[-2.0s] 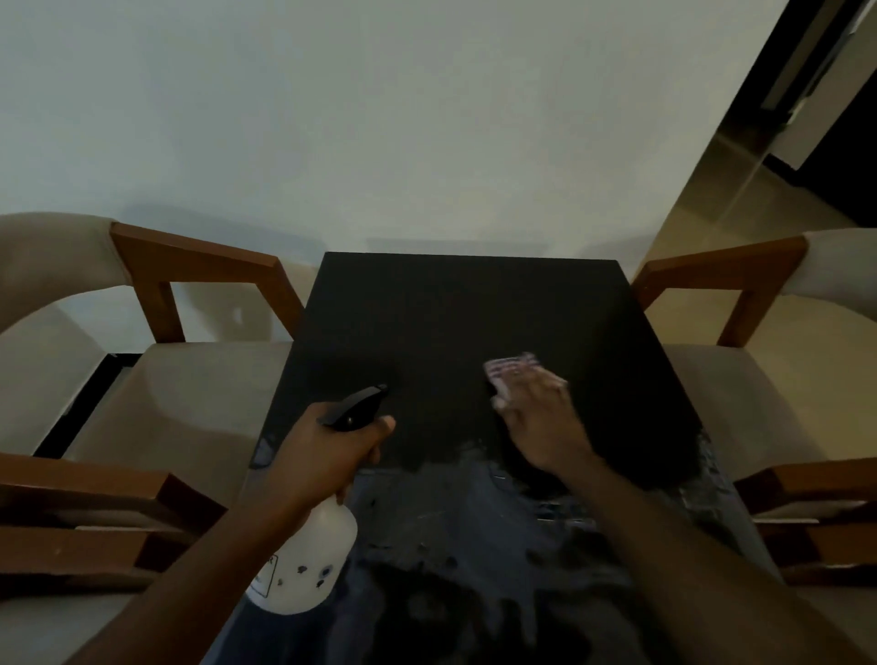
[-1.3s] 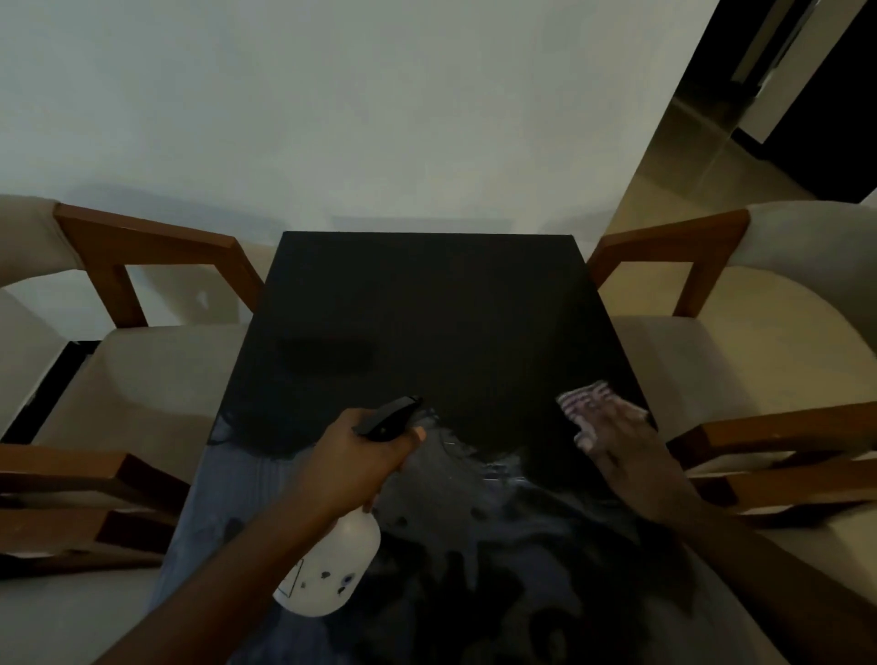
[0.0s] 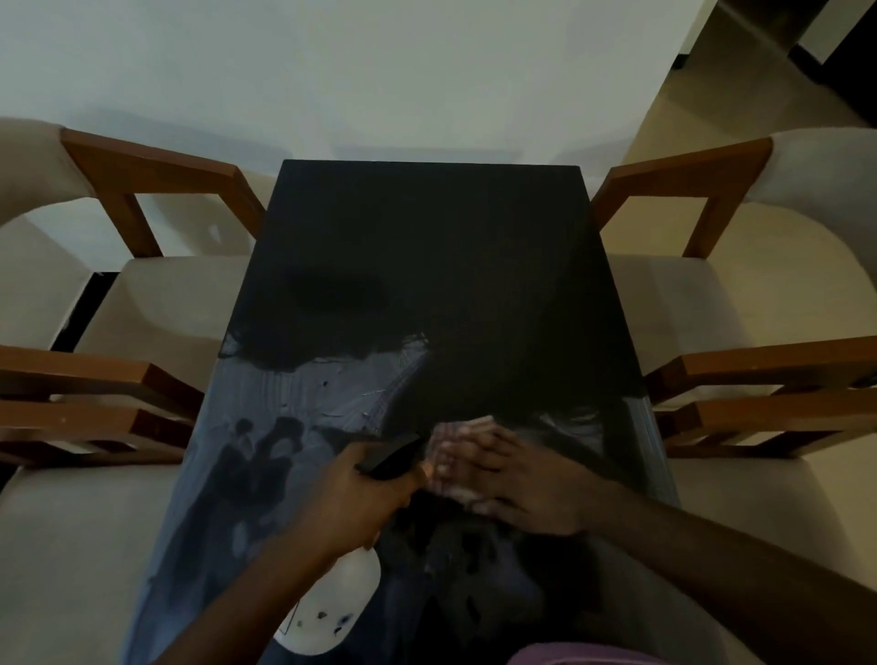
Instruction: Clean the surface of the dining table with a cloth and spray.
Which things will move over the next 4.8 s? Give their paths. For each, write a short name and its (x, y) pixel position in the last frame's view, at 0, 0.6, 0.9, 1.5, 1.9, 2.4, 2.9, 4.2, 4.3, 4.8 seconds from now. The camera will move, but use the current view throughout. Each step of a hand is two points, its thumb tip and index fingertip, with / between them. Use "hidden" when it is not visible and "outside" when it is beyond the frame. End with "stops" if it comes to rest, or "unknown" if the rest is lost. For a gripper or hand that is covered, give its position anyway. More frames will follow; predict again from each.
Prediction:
white spray bottle with black nozzle: (338, 569) (413, 566) (430, 569) (361, 616) (285, 648) (212, 636) (185, 661) outside outside outside
checkered cloth: (459, 450) (548, 496) (615, 387) (603, 429) (459, 516) (411, 333) (443, 406) (221, 521) (222, 611) (240, 306)
left hand: (425, 463)/(414, 486) (510, 472)/(498, 487) (534, 490)/(512, 504) (463, 512)/(440, 537) (382, 518)/(363, 551) (301, 495)/(289, 530) (285, 517)/(277, 546) (165, 535)/(155, 578) (168, 538)/(147, 581) (141, 546)/(136, 586)
right hand: (476, 500)/(445, 464) (570, 549)/(533, 505) (605, 425)/(602, 384) (610, 475)/(590, 430) (495, 558)/(451, 539) (389, 365)/(393, 333) (451, 444)/(434, 411) (213, 592)/(192, 555) (251, 642)/(205, 632) (226, 337)/(229, 309)

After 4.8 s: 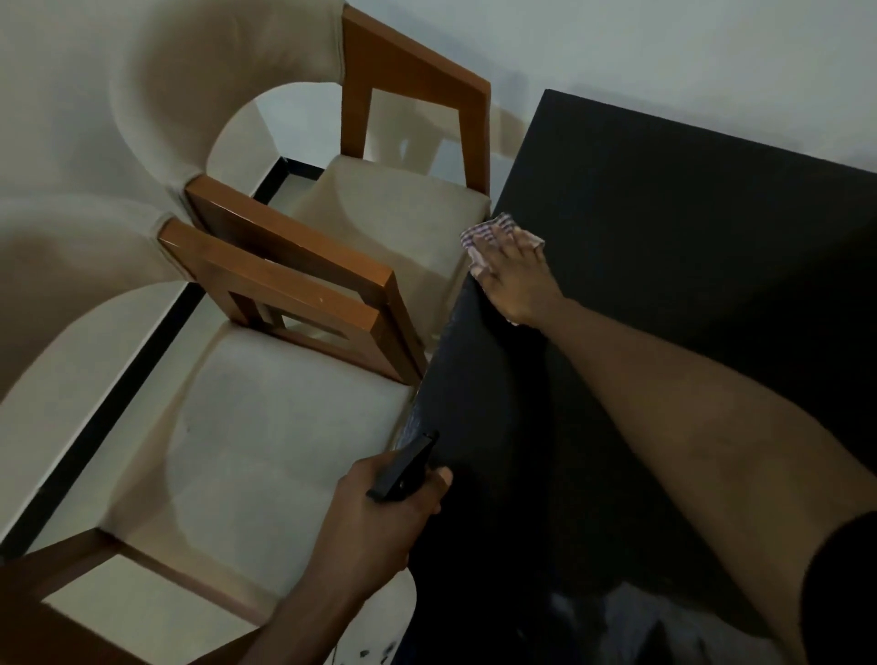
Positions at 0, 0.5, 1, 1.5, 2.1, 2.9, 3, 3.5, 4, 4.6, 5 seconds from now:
white spray bottle with black nozzle: (381, 592) (362, 650) outside outside outside outside outside outside outside outside outside
checkered cloth: (497, 240) (439, 549) (461, 439) (661, 520) outside outside outside outside outside (467, 536) outside
left hand: (441, 463)/(429, 498) (429, 521)/(403, 558) (457, 632)/outside outside outside outside outside outside outside outside outside
right hand: (477, 267)/(480, 239) (469, 594)/(428, 558) (452, 503)/(446, 445) (629, 573)/(636, 493) outside outside outside outside outside (450, 579)/(450, 510) outside

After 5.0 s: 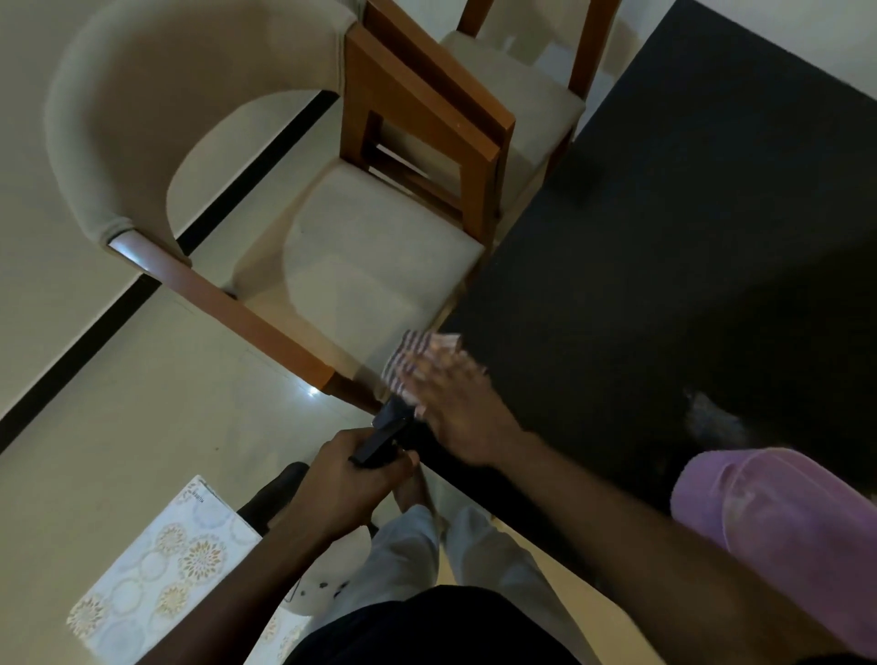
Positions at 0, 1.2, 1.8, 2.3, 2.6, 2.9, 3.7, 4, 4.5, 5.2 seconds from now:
white spray bottle with black nozzle: (337, 551) (393, 530) (665, 544) outside outside (848, 547) (766, 510) (766, 510) (766, 510) (481, 396)
checkered cloth: (422, 362) (479, 471) (735, 618) outside (818, 551) (852, 569) (827, 549) (827, 549) (827, 549) (518, 377)
pink plastic basket: (781, 528) (781, 528) (781, 528) (781, 528) (781, 528) (781, 528) (782, 515) (658, 439) (519, 400) (524, 405)
left hand: (408, 454)/(395, 473) (467, 442)/(452, 464) (760, 468)/(723, 481) outside outside outside (716, 479)/(737, 479) (577, 435)/(583, 427) (428, 424)/(441, 421) (518, 413)/(484, 341)
right hand: (427, 420)/(408, 372) (499, 521)/(455, 499) (738, 605)/(715, 558) (871, 568)/(833, 548) (827, 532)/(800, 521) (871, 572)/(868, 537) outside (773, 465)/(771, 463) (615, 390)/(601, 380) (537, 390)/(546, 353)

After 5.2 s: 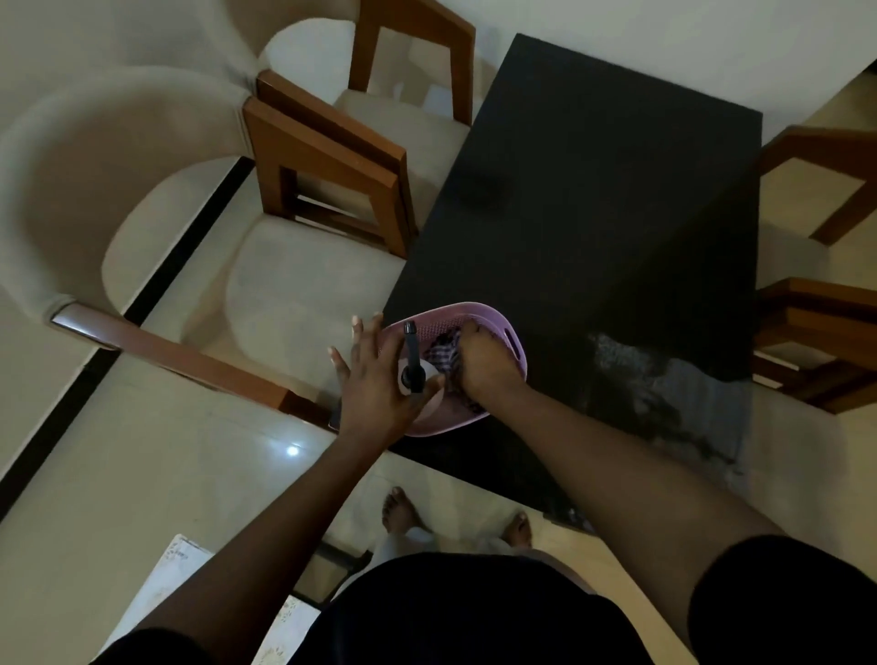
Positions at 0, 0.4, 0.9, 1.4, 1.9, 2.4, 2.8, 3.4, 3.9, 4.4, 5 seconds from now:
white spray bottle with black nozzle: (417, 376) (439, 364) (614, 480) (629, 541) (629, 541) (627, 522) (605, 539) (593, 548) (600, 553) (601, 580) (560, 613)
checkered cloth: (449, 357) (491, 309) (736, 395) (688, 395) (712, 380) (655, 497) (676, 345) (651, 412) (592, 431) (662, 385) (719, 554)
left hand: (441, 374)/(403, 325) (473, 351)/(456, 300) (691, 461)/(694, 433) (708, 506)/(715, 505) (701, 493)/(698, 494) (689, 468)/(682, 470) (643, 473)/(638, 479) (635, 480)/(633, 481) (640, 481)/(645, 482) (640, 509)/(642, 514) (623, 554)/(624, 564)
right hand: (459, 358)/(462, 328) (501, 318)/(514, 318) (787, 391)/(783, 372) (698, 437)/(687, 394) (735, 413)/(723, 374) (688, 543)/(660, 510) (674, 369)/(666, 332) (683, 448)/(648, 422) (598, 482)/(569, 442) (659, 420)/(648, 379) (748, 609)/(728, 560)

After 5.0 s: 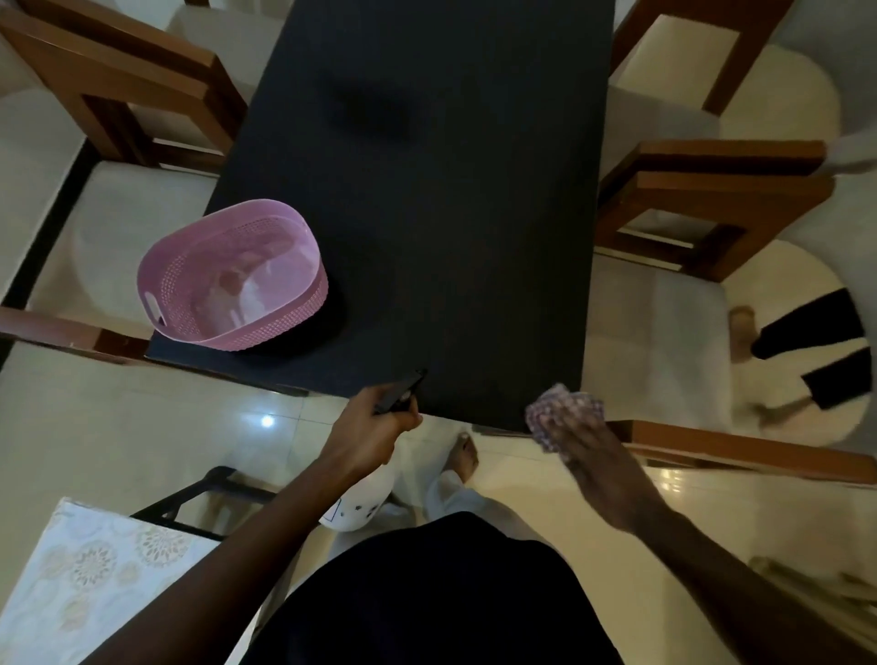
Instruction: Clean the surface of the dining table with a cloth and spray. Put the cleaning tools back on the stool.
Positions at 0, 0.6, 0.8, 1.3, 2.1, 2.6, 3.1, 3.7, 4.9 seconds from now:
white spray bottle with black nozzle: (363, 483) (306, 485) (259, 452) (152, 290) (203, 291) (201, 299) stops
checkered cloth: (562, 415) (493, 415) (448, 396) (262, 258) (262, 266) (274, 268) stops
white floral patterned placemat: (110, 590) (110, 590) (110, 590) (110, 590) (110, 590) (110, 590) (110, 590) (113, 627) (117, 509)
left hand: (416, 418)/(412, 425) (343, 414)/(343, 416) (273, 378)/(275, 371) (126, 232)/(107, 215) (212, 268)/(169, 233) (123, 348)/(80, 323) outside outside outside
right hand: (566, 453)/(550, 414) (492, 442)/(486, 406) (462, 383)/(451, 367) (246, 251)/(240, 231) (243, 254)/(240, 237) (185, 326)/(175, 318) (51, 605)/(43, 590) (134, 588)/(142, 552) (171, 518)/(146, 507)

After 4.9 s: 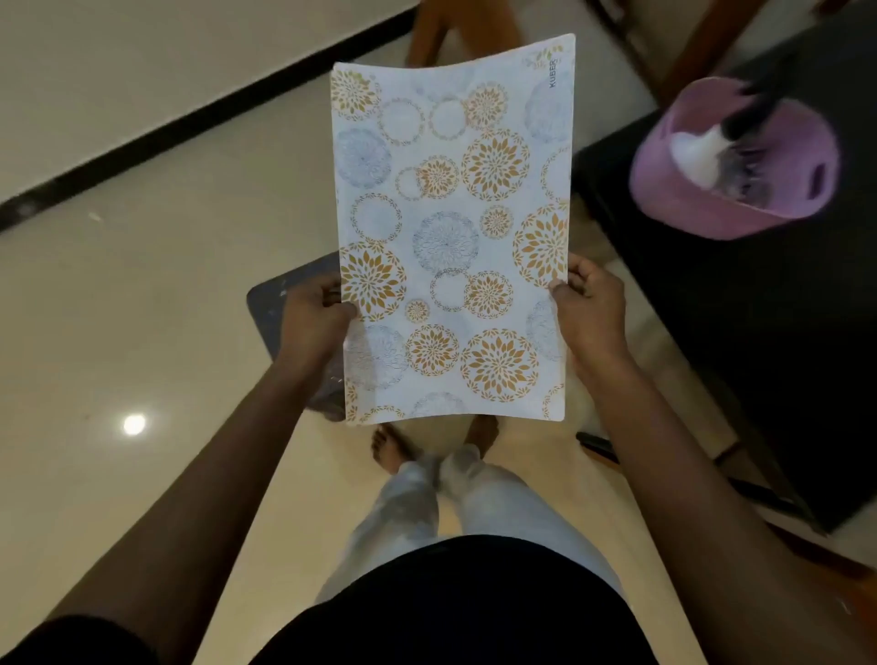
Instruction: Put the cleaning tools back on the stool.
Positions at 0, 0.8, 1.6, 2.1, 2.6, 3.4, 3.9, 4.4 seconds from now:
pink plastic basket: (734, 159) (734, 159) (734, 159) (734, 159) (738, 155) (410, 236) (327, 313) (325, 313)
white floral patterned placemat: (452, 240) (846, 303) (772, 345) (790, 358) (790, 358) (790, 358) (790, 358) hidden
left hand: (351, 317)/(367, 285) outside (803, 295)/(793, 267) (643, 199)/(650, 191) (678, 120)/(696, 123) (333, 262)/(346, 251) (266, 354)/(271, 338) (264, 338)/(272, 344)
right hand: (556, 283)/(548, 259) outside outside (876, 267)/outside (823, 171)/(821, 161) (490, 213)/(483, 208) (387, 292)/(380, 284) (378, 293)/(377, 286)

